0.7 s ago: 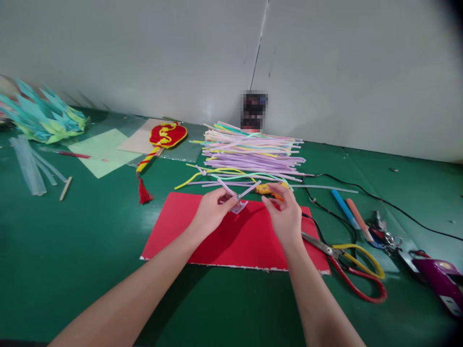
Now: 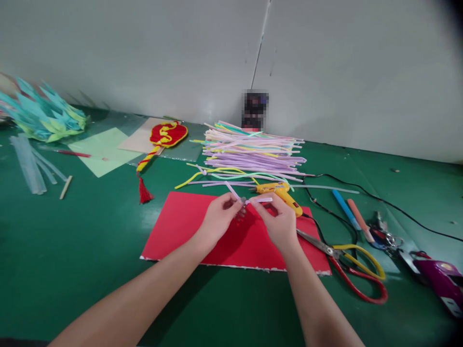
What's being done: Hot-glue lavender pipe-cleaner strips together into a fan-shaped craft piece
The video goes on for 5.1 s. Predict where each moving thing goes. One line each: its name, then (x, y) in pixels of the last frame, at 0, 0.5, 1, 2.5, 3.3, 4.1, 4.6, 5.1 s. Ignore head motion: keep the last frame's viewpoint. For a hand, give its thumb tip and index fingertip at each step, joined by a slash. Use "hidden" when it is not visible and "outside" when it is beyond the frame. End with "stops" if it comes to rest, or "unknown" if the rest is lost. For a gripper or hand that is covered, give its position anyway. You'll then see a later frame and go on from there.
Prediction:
bent lavender pipe-cleaner strip: (244, 201) (246, 203) (245, 216) (239, 218) stops
left hand: (244, 199)/(243, 207) (244, 198)/(243, 205) (235, 203)/(234, 210) (237, 209)/(241, 207) (235, 208)/(241, 208) (229, 208)/(237, 207) (226, 191)/(231, 198) (231, 200)/(231, 196)
right hand: (255, 202)/(252, 202) (260, 197)/(256, 202) (252, 203)/(256, 203) (239, 218)/(241, 212) (239, 216)/(243, 211) (254, 202)/(251, 202) (283, 193)/(286, 195) (286, 194)/(288, 194)

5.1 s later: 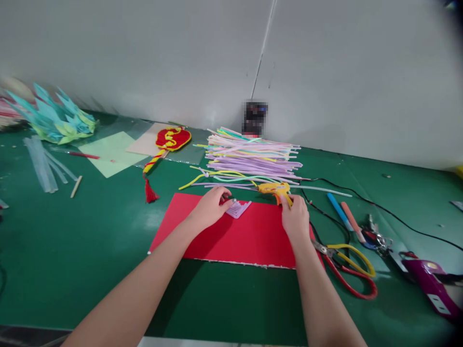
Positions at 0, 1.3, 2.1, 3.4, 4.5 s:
lavender pipe-cleaner fan piece: (237, 209) (237, 203) (245, 209) (229, 190) (229, 191)
bent lavender pipe-cleaner strip: (238, 216) (241, 211) (253, 221) stops
yellow hot glue gun: (279, 192) (288, 182) (272, 197) stops
left hand: (232, 201)/(231, 198) (231, 205)/(232, 202) (242, 213)/(241, 210) (232, 191)/(230, 192) (231, 191)/(230, 192)
right hand: (283, 196)/(285, 197) (292, 193)/(293, 192) (259, 209)/(263, 206) (265, 209)/(272, 203) (267, 210)/(272, 203)

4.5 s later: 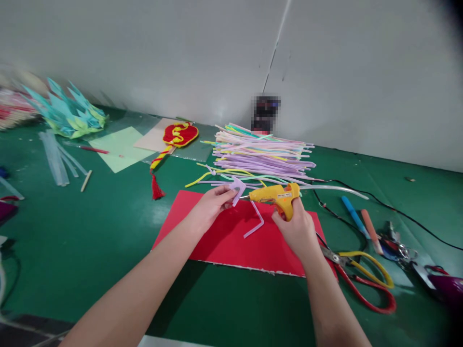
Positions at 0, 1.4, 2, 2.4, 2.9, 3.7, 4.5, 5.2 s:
lavender pipe-cleaner fan piece: (237, 190) (237, 189) (237, 189) (238, 190) (239, 191) (240, 194) (242, 198) (244, 201)
yellow hot glue gun: (279, 196) (276, 197) (278, 196) (282, 195) (287, 193) stops
left hand: (240, 191)/(238, 192) (240, 191)/(236, 192) (240, 191)/(237, 192) (239, 192)/(239, 191) (239, 192)/(241, 192) (240, 197)/(242, 194) (243, 201)/(244, 199) (245, 205)/(245, 204)
right hand: (276, 212)/(282, 205) (276, 213)/(281, 207) (277, 212)/(282, 206) (281, 210)/(286, 204) (284, 209)/(288, 203) stops

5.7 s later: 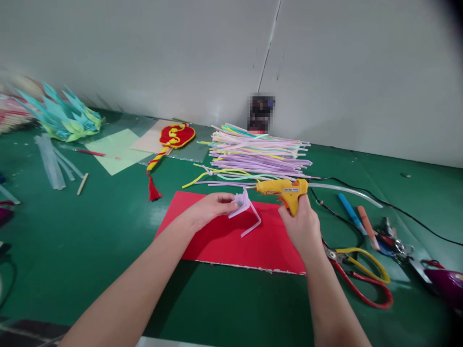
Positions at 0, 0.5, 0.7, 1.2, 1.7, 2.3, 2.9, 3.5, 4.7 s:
lavender pipe-cleaner fan piece: (242, 201) (240, 200) (240, 199) (238, 193) (237, 192) (243, 198) (246, 214) (245, 213) (242, 219)
bent lavender pipe-cleaner strip: (260, 222) (260, 222) (260, 222) (259, 222) (263, 218) (256, 216) (255, 223) (250, 228) (247, 228)
left hand: (242, 207)/(242, 205) (242, 203)/(242, 202) (241, 201)/(242, 201) (240, 196)/(239, 198) (239, 194)/(238, 194) (242, 201)/(240, 203) (245, 215)/(241, 219) (244, 214)/(243, 214) (240, 215)/(238, 217)
right hand: (282, 206)/(289, 202) (282, 204)/(293, 202) (282, 203)/(294, 198) (258, 215)/(259, 215) (262, 209)/(263, 211) (255, 211)/(259, 211) (262, 215)/(261, 219) (257, 224)/(256, 224) (249, 228)/(252, 226)

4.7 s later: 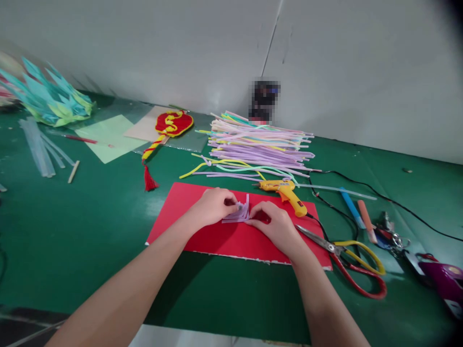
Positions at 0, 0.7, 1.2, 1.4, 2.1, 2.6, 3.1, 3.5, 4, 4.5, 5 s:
left hand: (239, 207)/(237, 209) (241, 205)/(237, 209) (241, 207)/(238, 209) (241, 207)/(238, 207) (241, 207)/(246, 200) (241, 207)/(247, 202) stops
right hand: (248, 220)/(251, 218) (247, 220)/(250, 218) (248, 219)/(250, 218) (258, 209)/(254, 209) (260, 206)/(251, 203) (258, 202)/(248, 196) stops

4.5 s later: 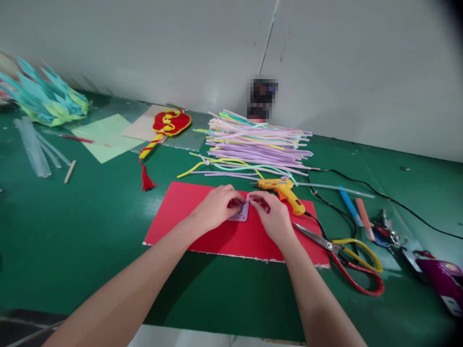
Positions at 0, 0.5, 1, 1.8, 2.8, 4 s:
right hand: (254, 202)/(249, 196) (255, 201)/(249, 198) (254, 202)/(249, 198) (254, 208)/(255, 205) (248, 219)/(248, 220) (257, 228)/(249, 214)

